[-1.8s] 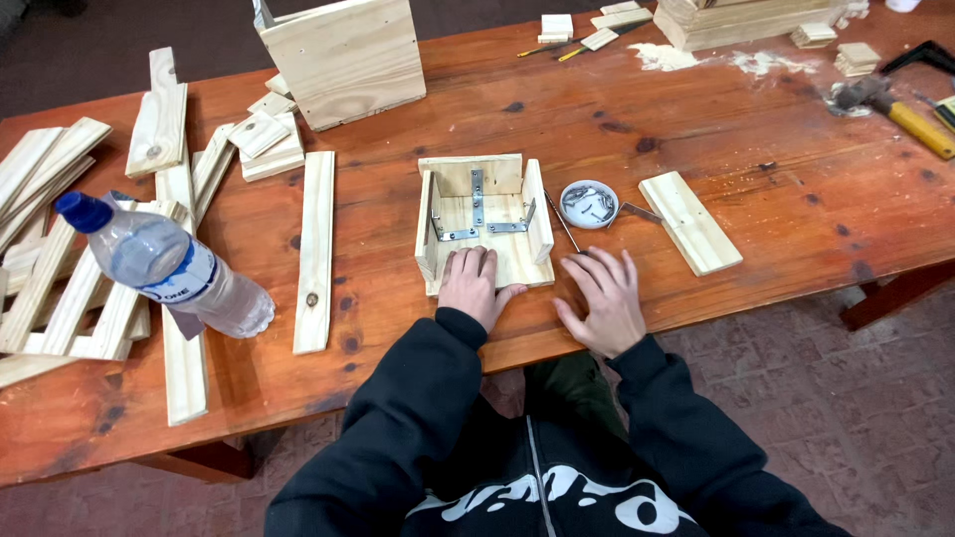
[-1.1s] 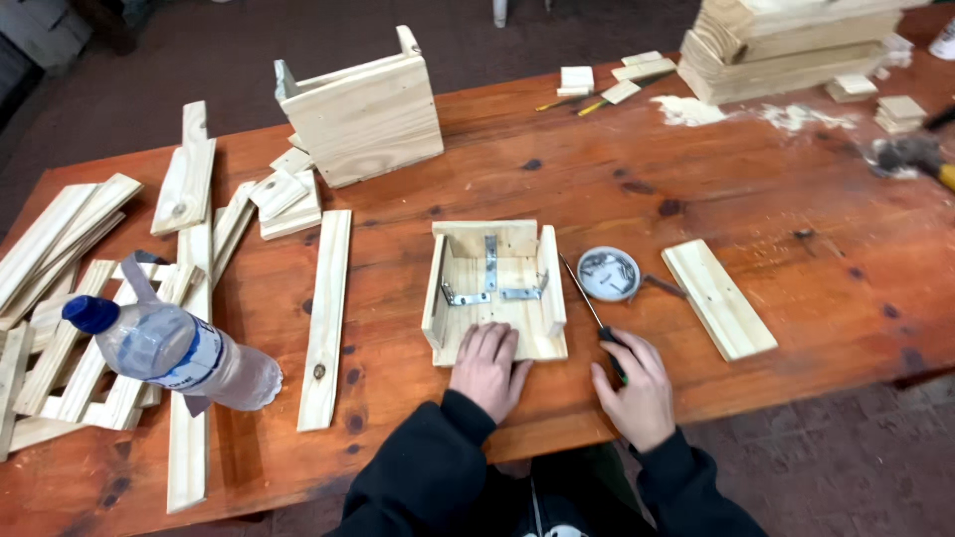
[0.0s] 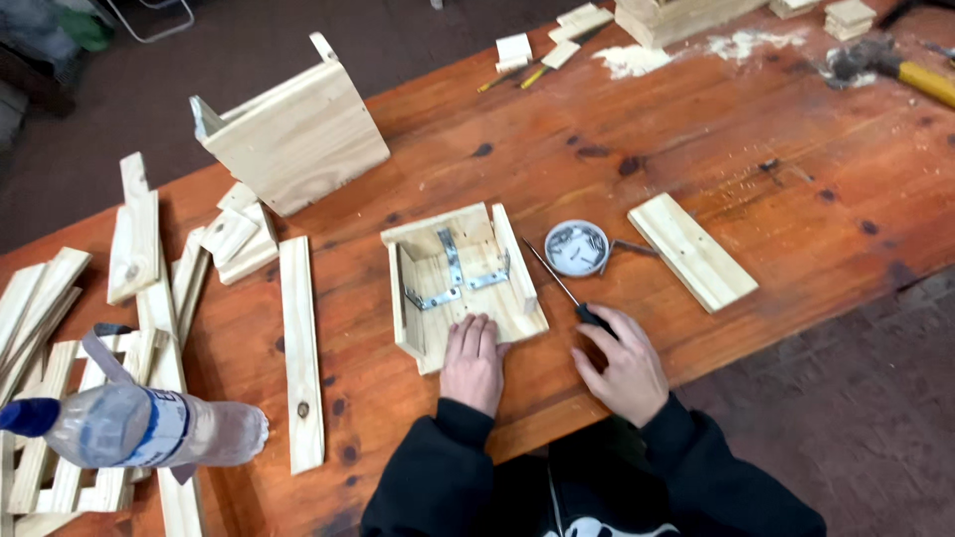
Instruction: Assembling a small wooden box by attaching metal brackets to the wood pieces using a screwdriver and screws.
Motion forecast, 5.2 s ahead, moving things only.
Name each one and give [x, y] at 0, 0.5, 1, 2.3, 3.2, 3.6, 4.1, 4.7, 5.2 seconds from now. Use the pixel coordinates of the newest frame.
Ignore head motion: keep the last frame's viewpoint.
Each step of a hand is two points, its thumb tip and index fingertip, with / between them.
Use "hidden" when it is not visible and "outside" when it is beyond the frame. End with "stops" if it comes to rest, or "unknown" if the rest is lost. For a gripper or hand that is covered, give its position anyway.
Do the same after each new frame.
short pine board with drilled holes: [692, 252] [692, 252] [692, 252] [517, 355] [492, 356] [496, 371] [505, 371] [514, 365] [513, 365]
metal L-bracket: [625, 246] [625, 246] [625, 246] [625, 246] [560, 330] [510, 359] [514, 366] stops
left hand: [513, 340]/[493, 322] [499, 326]/[482, 306] [493, 308]/[479, 286] [465, 356]/[459, 334] [465, 387]/[434, 369] [500, 418]/[468, 420] [486, 390]/[472, 359] [504, 388]/[488, 365] [485, 377]/[485, 365]
right hand: [576, 350]/[579, 330] [595, 340]/[583, 322] [590, 327]/[598, 299] [620, 290]/[636, 249] [575, 303]/[587, 304] [516, 342]/[532, 329] [512, 354]/[507, 338] [527, 361]/[524, 331] [533, 361]/[522, 343]

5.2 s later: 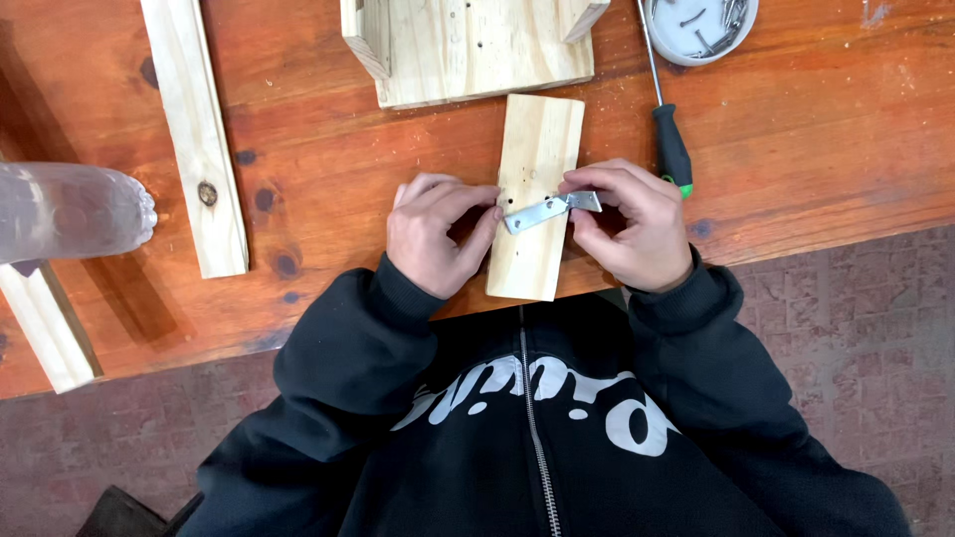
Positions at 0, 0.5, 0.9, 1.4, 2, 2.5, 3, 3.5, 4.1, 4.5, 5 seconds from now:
metal L-bracket: [551, 207] [557, 182] [558, 183] [561, 199] [560, 202] [560, 201] [570, 200] [570, 200] [570, 200] [570, 200] [560, 201]
small metal screw: hidden hidden hidden hidden hidden hidden hidden hidden [672, 109] [567, 163] [577, 183]
left hand: [495, 209]/[498, 192] [497, 209]/[501, 193] [512, 218]/[508, 189] [517, 220]/[512, 194] [517, 218]/[514, 201] [516, 212]/[512, 202] [537, 169]/[533, 152] [560, 116]/[559, 126] [577, 168]/[582, 136] [560, 170]/[570, 166] [548, 171]/[537, 155]
right hand: [571, 204]/[567, 177] [573, 204]/[574, 180] [571, 203]/[580, 176] [579, 201]/[581, 176] [581, 205]/[580, 181] [582, 209]/[585, 173] [710, 173]/[709, 156] [741, 11]/outside [673, 103]/[670, 81] [578, 176]/[574, 169] [584, 181]/[588, 118]

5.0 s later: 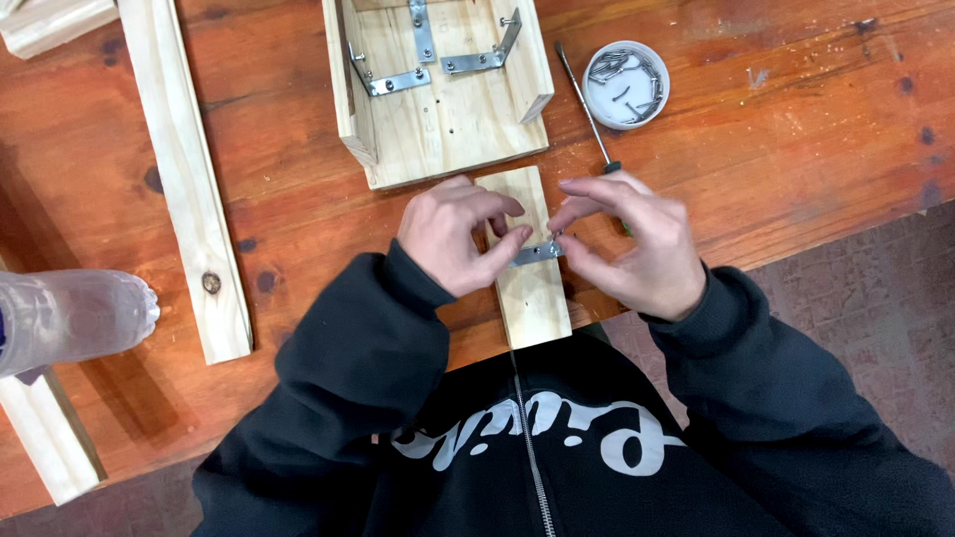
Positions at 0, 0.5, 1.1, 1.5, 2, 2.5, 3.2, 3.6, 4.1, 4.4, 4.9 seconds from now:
black and green screwdriver: [612, 167] [612, 167] [612, 167] [612, 167] [665, 146] [673, 205] [624, 200] [610, 192] [604, 210] [602, 185] [551, 224]
small metal screw: [554, 236] [530, 250] [530, 251] [526, 251] [537, 249] [536, 248] [533, 249] [533, 249] [580, 243] [567, 245] [561, 247]
left hand: [527, 228]/[515, 217] [514, 258]/[500, 236] [516, 260]/[502, 237] [521, 259]/[518, 243] [534, 251]/[534, 248] [537, 253]/[529, 249] [534, 255]/[528, 246] [531, 255]/[525, 246] [520, 266]/[514, 251] [515, 270]/[512, 256] [518, 267]/[519, 250]
right hand: [559, 234]/[555, 185] [546, 249]/[535, 178] [540, 250]/[526, 210] [632, 201]/[636, 171] [686, 161]/[725, 148] [715, 204]/[847, 149] [596, 208]/[726, 158] [568, 205]/[658, 161] [596, 212]/[645, 162] [556, 198]/[642, 128] [538, 230]/[562, 183]

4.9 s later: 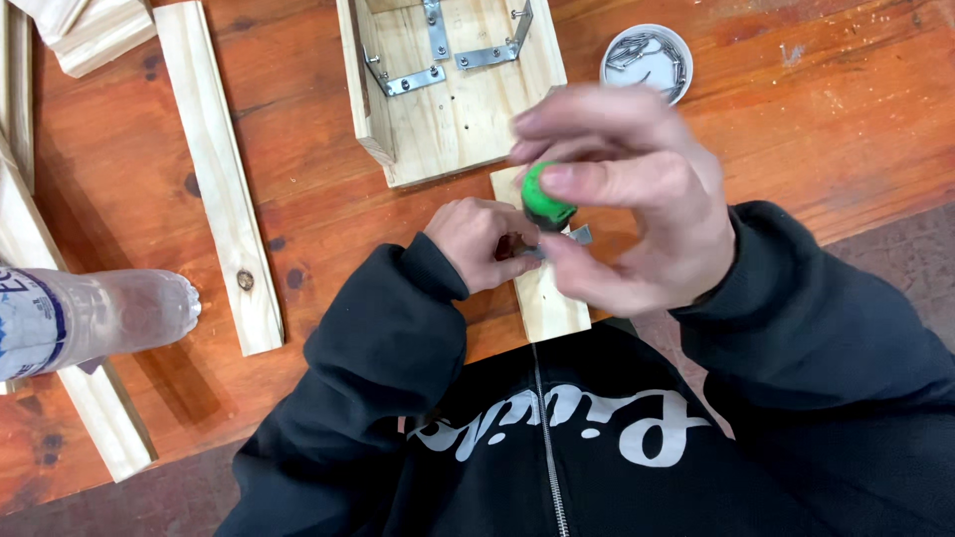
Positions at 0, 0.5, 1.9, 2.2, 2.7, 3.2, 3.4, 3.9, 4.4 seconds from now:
black and green screwdriver: [548, 218] [576, 214] [567, 200] [592, 192] [584, 206] [581, 221] [581, 215] [609, 208] [726, 147]
small metal screw: [554, 242] [553, 244] [551, 242] [552, 243] [554, 240] [554, 242] [554, 243] [556, 248] [572, 230]
left hand: [535, 260]/[536, 243] [537, 261]/[529, 247] [536, 261]/[532, 247] [535, 261]/[531, 247] [534, 261]/[530, 247] [538, 260]/[534, 245] [535, 262]/[533, 247] [537, 280]/[532, 249] [538, 290]/[552, 238]
right hand: [538, 224]/[554, 177] [564, 225]/[611, 194] [554, 224]/[566, 156] [554, 211]/[609, 132] [609, 195]/[576, 167] [547, 239]/[562, 176] [565, 220]/[556, 155] [568, 200]/[607, 152] [731, 173]/[804, 153]

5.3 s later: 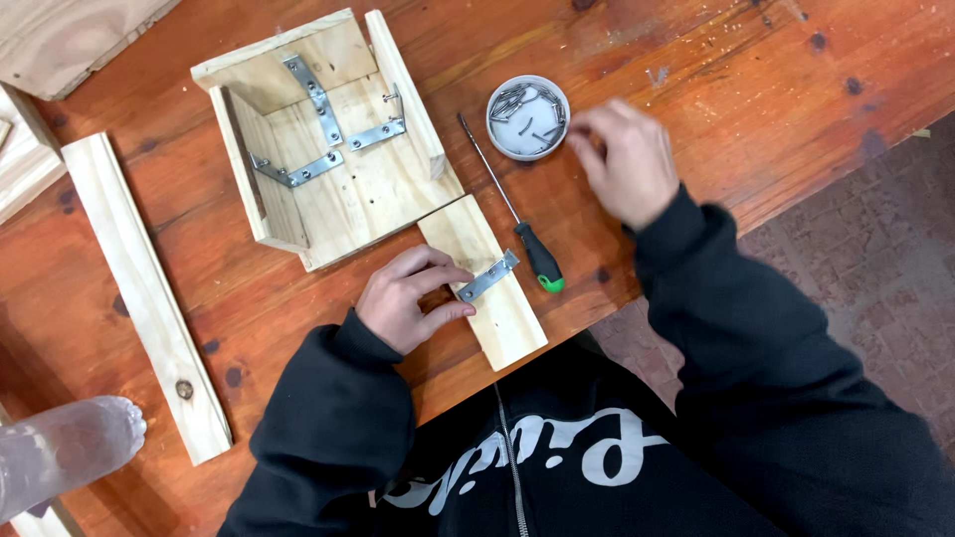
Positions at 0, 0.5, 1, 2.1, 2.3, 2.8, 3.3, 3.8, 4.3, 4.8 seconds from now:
black and green screwdriver: [524, 230] [524, 230] [524, 230] [524, 230] [524, 230] [530, 193] [541, 239] [460, 269] [431, 293] [418, 280]
left hand: [475, 308]/[471, 279] [467, 294]/[466, 274] [456, 289]/[457, 278] [457, 292]/[450, 282] [457, 293]/[455, 291] [460, 294]/[463, 288] stops
right hand: [572, 136]/[572, 131] [561, 108]/[561, 107] [472, 265]/[464, 262] [463, 268]/[468, 258] [530, 240]/[534, 226] [572, 227]/[572, 201] [617, 223]/[635, 124] [507, 257]/[491, 188] [445, 298]/[438, 241] [433, 264]/[412, 227]

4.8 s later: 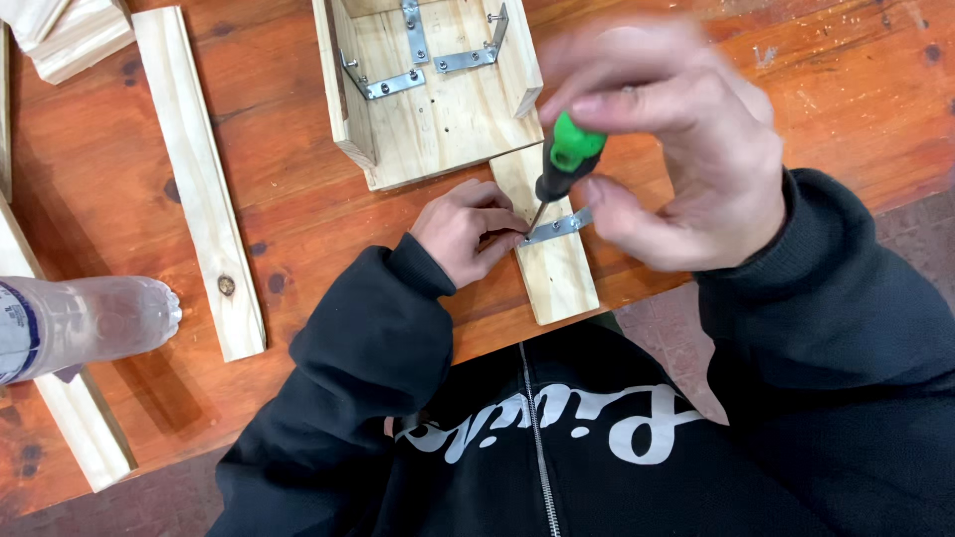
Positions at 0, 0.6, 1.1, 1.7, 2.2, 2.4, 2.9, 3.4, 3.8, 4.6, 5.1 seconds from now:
black and green screwdriver: [551, 185] [561, 170] [563, 193] [569, 187] [571, 179] [546, 189] [582, 167] [558, 185] [581, 180] [731, 122] [628, 161]
left hand: [520, 234]/[528, 230] [520, 233]/[527, 231] [521, 233]/[528, 229] [520, 235]/[528, 227] [522, 235]/[527, 228] [521, 234]/[528, 230] [520, 234]/[526, 229] [521, 236]/[529, 228] [522, 236]/[527, 229] [530, 245]/[523, 197] [522, 242]/[524, 194]
right hand: [574, 168]/[585, 111] [530, 183]/[600, 120] [551, 209]/[612, 145] [532, 219]/[604, 144] [546, 209]/[603, 110] [587, 204]/[567, 115] [563, 186]/[633, 114] [578, 185]/[608, 114] [561, 188]/[640, 117] [810, 101]/[923, 41] [633, 194]/[669, 192]

